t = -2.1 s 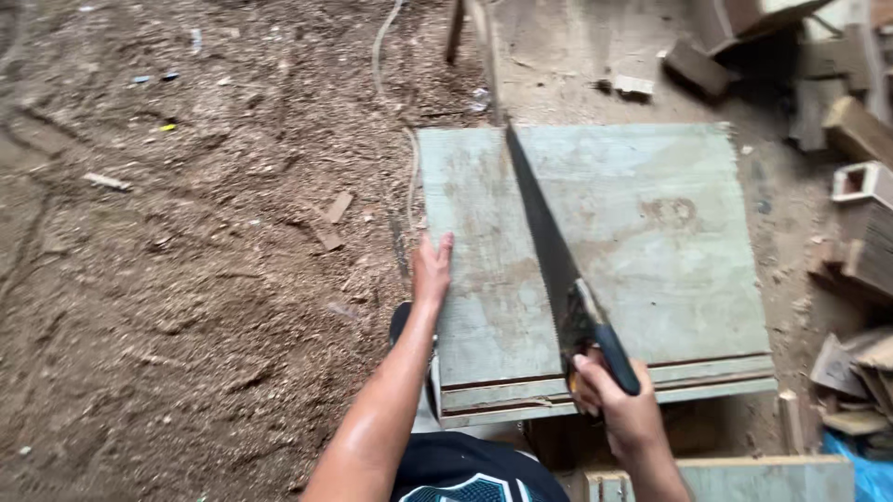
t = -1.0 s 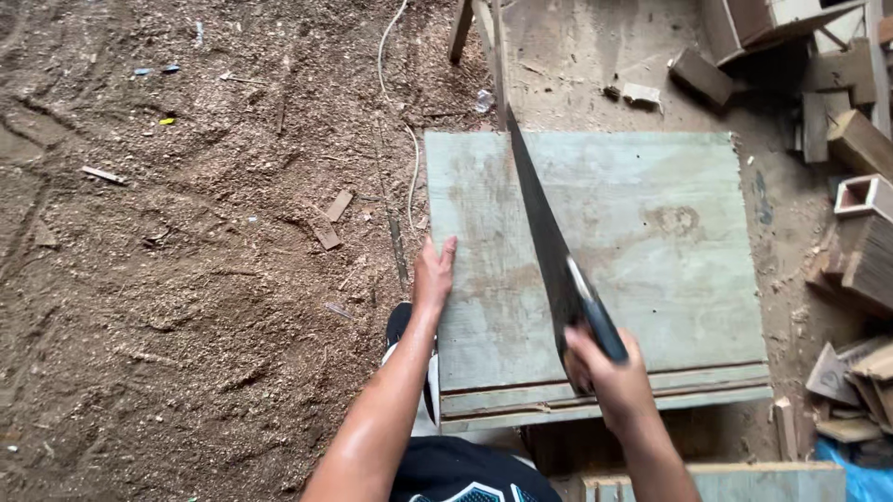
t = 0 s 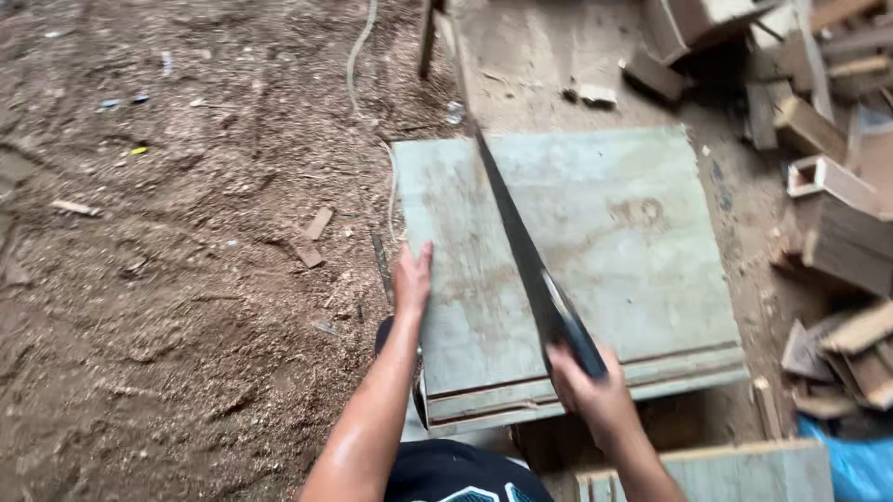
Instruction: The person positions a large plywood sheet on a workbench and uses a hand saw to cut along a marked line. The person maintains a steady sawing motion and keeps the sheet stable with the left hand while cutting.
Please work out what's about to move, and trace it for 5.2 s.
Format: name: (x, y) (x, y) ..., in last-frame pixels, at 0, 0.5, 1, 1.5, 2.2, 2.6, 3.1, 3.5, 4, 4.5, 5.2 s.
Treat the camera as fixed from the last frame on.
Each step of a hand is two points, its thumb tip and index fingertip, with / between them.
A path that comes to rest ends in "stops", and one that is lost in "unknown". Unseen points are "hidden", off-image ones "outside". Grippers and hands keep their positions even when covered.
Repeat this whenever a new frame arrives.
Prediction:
hand saw with black handle: (530, 269) (510, 226) (501, 199) (497, 153) (524, 240) (498, 161) (494, 159) (516, 227) (535, 259) (547, 271) (497, 192)
right hand: (549, 331)/(560, 348) (529, 289)/(537, 307) (522, 267)/(531, 283) (509, 219)/(520, 233) (547, 311)/(558, 318) (521, 235)/(532, 245) (511, 221)/(522, 234) (533, 301)/(546, 312) (558, 321)/(568, 328) (567, 350)/(576, 360) (527, 256)/(543, 268)

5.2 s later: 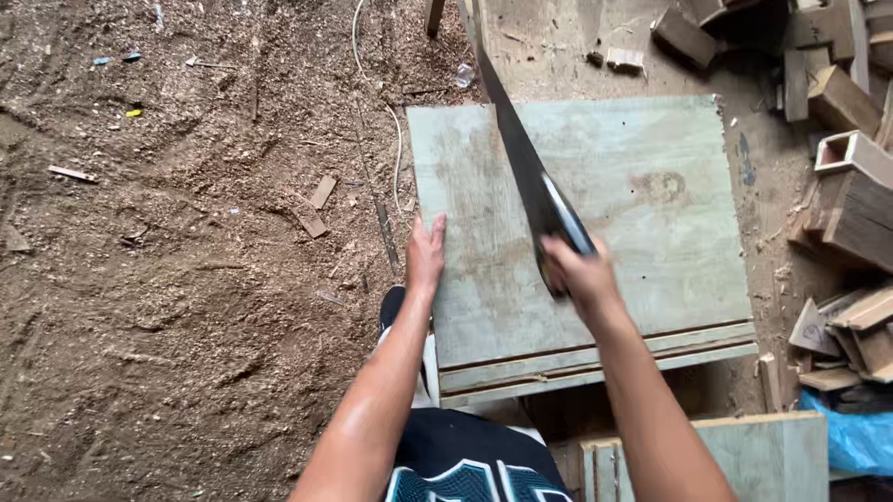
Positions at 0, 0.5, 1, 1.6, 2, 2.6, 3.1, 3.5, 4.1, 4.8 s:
hand saw with black handle: (527, 174) (546, 206) (548, 235) (540, 211) (550, 255) (558, 253) (559, 260) (528, 146) (534, 189) (550, 259)
right hand: (552, 243)/(568, 257) (562, 279)/(573, 286) (563, 306)/(573, 318) (556, 273)/(567, 286) (565, 344)/(577, 354) (560, 333)/(572, 342) (573, 338)/(581, 344) (542, 223)/(546, 240) (549, 268)/(561, 281) (562, 337)/(568, 345)

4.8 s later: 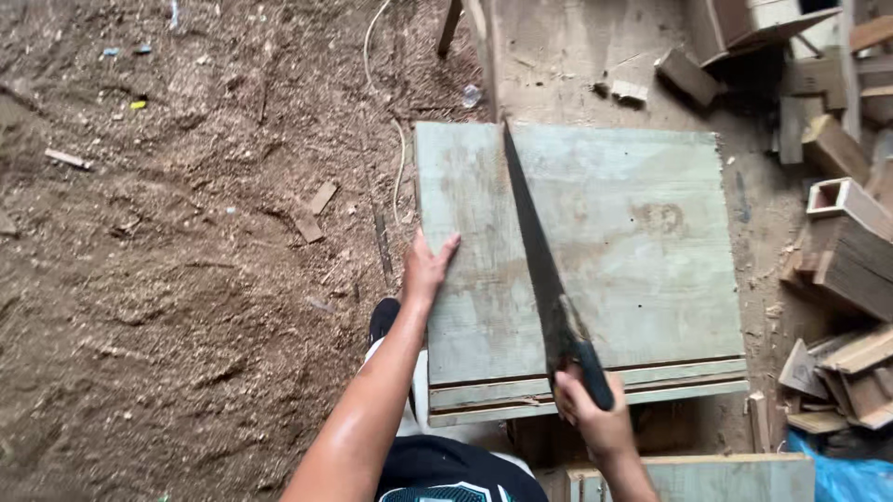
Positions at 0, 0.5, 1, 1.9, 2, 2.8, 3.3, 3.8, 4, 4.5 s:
hand saw with black handle: (544, 279) (539, 241) (521, 220) (515, 180) (521, 162) (543, 269) (539, 290) (542, 237) (536, 210) (549, 224)
right hand: (556, 358)/(563, 366) (556, 303)/(559, 314) (533, 285)/(540, 304) (528, 255)/(535, 273) (526, 238)/(532, 252) (543, 337)/(555, 355) (544, 353)/(550, 369) (560, 292)/(570, 298) (564, 287)/(574, 291) (568, 287)/(580, 293)

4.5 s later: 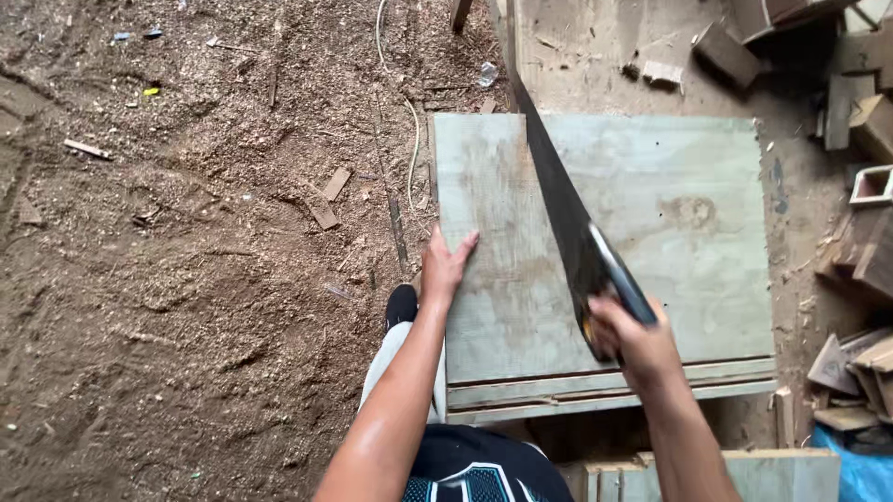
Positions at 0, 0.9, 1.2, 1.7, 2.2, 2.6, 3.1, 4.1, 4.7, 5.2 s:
hand saw with black handle: (569, 230) (556, 211) (534, 166) (535, 176) (534, 141) (540, 175) (541, 174) (534, 150) (535, 155) (530, 134)
left hand: (472, 238)/(451, 228) (464, 241)/(448, 233) (464, 236)/(448, 228) (465, 243)/(450, 236) (464, 239)/(442, 231) (466, 184)/(430, 175) (487, 179)/(424, 134) (480, 181)/(420, 136) (481, 178)/(418, 133) (478, 184)/(419, 143)
right hand: (587, 296)/(599, 303) (581, 265)/(587, 278) (569, 229)/(584, 237) (568, 240)/(581, 247) (540, 202)/(548, 210) (555, 253)/(573, 266) (548, 257)/(562, 269) (545, 224)/(559, 233) (552, 237)/(563, 251) (542, 213)/(548, 225)

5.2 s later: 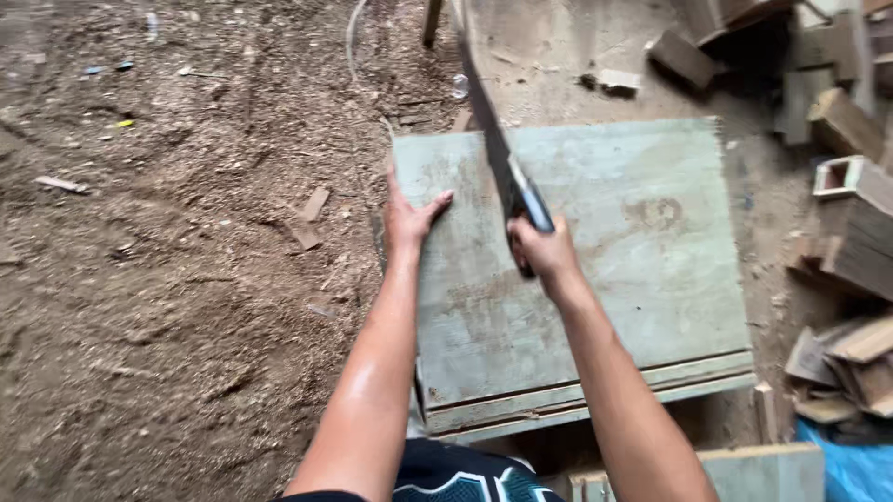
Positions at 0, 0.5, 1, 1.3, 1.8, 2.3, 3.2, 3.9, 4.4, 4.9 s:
hand saw with black handle: (498, 156) (503, 169) (503, 162) (527, 217) (521, 214) (510, 181) (542, 234) (505, 151) (509, 192) (495, 156)
left hand: (452, 204)/(391, 166) (448, 188)/(390, 150) (454, 187)/(399, 149) (457, 191)/(405, 158) (457, 195)/(406, 159) (456, 186)/(402, 150) (457, 186)/(400, 151) (454, 183)/(400, 149) (449, 182)/(392, 144) (449, 190)/(396, 155)
right hand: (514, 233)/(521, 246) (512, 256)/(522, 271) (515, 259)/(525, 276) (539, 295)/(552, 308) (538, 307)/(548, 323) (532, 262)/(537, 276) (552, 294)/(569, 308) (522, 207)/(530, 219) (524, 257)/(537, 263) (512, 216)/(522, 227)

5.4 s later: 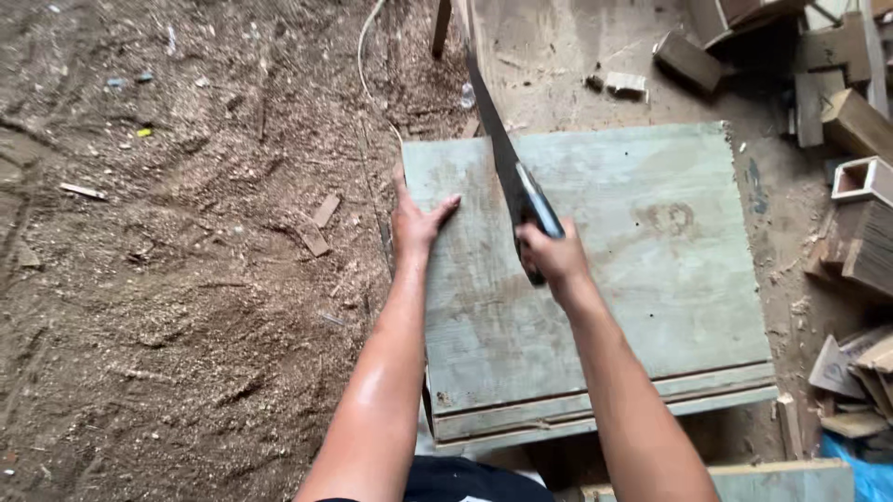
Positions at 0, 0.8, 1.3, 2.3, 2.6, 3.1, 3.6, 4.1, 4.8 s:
hand saw with black handle: (508, 170) (537, 233) (544, 232) (547, 251) (519, 181) (518, 183) (522, 224) (545, 254) (527, 253)
right hand: (524, 233)/(536, 248) (554, 280)/(569, 290) (568, 276)/(578, 284) (563, 303)/(574, 317) (541, 257)/(552, 273) (537, 266)/(542, 284) (532, 315)/(538, 330) (555, 339)/(567, 360) (540, 366)/(550, 381)

